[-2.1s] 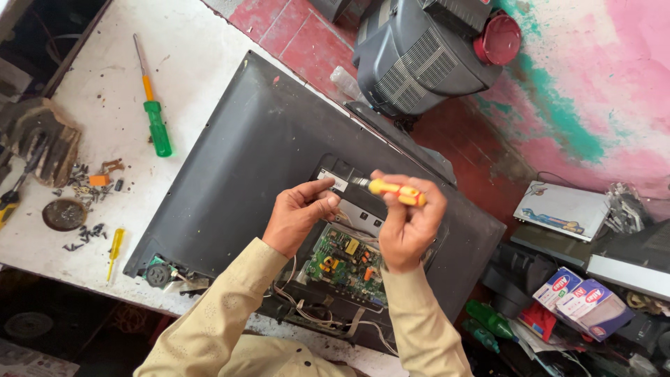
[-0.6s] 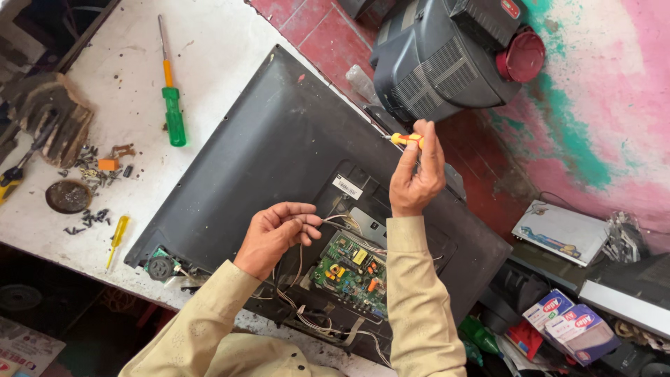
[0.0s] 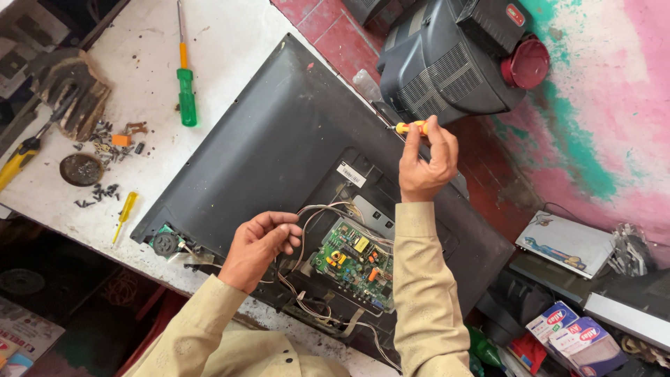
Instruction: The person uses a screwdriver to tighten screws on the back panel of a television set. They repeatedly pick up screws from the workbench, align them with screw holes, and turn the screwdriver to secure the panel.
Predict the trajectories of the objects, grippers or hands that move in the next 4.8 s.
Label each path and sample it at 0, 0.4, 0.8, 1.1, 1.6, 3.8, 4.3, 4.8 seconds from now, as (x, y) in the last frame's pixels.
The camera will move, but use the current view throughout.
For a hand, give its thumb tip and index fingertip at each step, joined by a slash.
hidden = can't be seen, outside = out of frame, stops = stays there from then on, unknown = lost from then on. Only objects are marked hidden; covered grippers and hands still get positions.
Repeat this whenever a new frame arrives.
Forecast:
left hand: (286, 227)/(296, 220) (281, 232)/(291, 224) (270, 233)/(284, 235) (262, 252)/(275, 249) (242, 288)/(251, 280) unknown
right hand: (412, 125)/(428, 115) (408, 125)/(419, 118) (409, 123)/(420, 137) (409, 126)/(420, 143) (398, 131)/(409, 144) (418, 113)/(423, 122) (417, 119)/(420, 123) (408, 115)/(415, 130)

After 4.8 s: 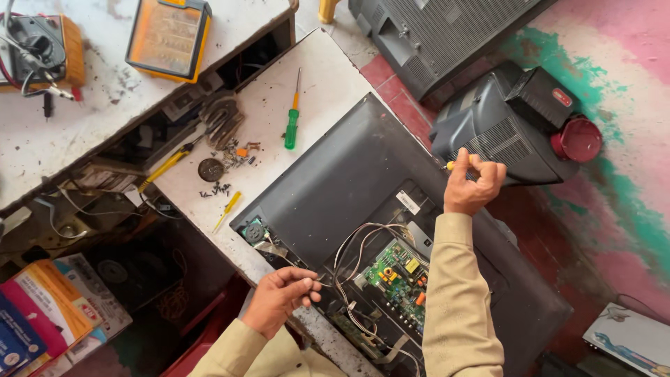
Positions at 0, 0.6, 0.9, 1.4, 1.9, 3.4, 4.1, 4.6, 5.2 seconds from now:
yellow and orange screwdriver: (454, 165) (453, 167) (456, 168) (357, 222) (343, 223) (383, 81) (375, 73) (373, 69) (363, 73)
small screw: (323, 285) (325, 284) (326, 263) (329, 227) (318, 227) hidden hidden hidden hidden
left hand: (307, 280)/(314, 275) (308, 275)/(315, 269) (313, 261)/(320, 258) (321, 234)/(327, 229) (318, 230)/(324, 226) (306, 189)/(319, 185) (308, 187)/(317, 190) (303, 187)/(311, 193) (277, 182)/(300, 184)
right hand: (462, 151)/(468, 163) (463, 153)/(468, 165) (443, 153)/(461, 152) (347, 222)/(370, 209) (331, 223)/(353, 209) (376, 81)/(388, 71) (367, 74)/(378, 61) (371, 67)/(385, 43) (364, 65)/(373, 51)

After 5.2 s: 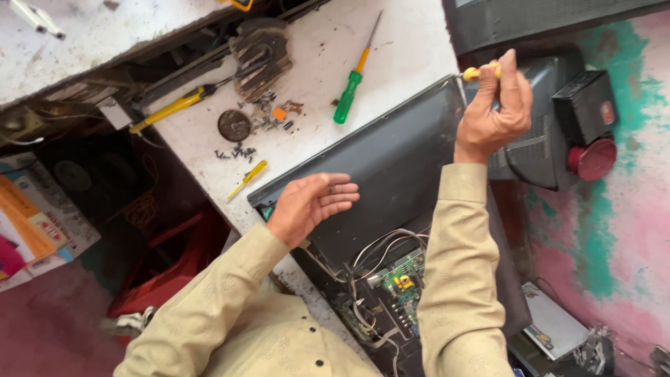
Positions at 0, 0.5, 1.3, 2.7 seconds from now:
left hand: (323, 176)/(345, 178) (328, 200)/(340, 196) (337, 206)/(350, 205) (342, 214)/(351, 214)
right hand: (487, 64)/(508, 48) (496, 66)/(509, 83) (496, 64)/(498, 77) (499, 62)/(506, 78)

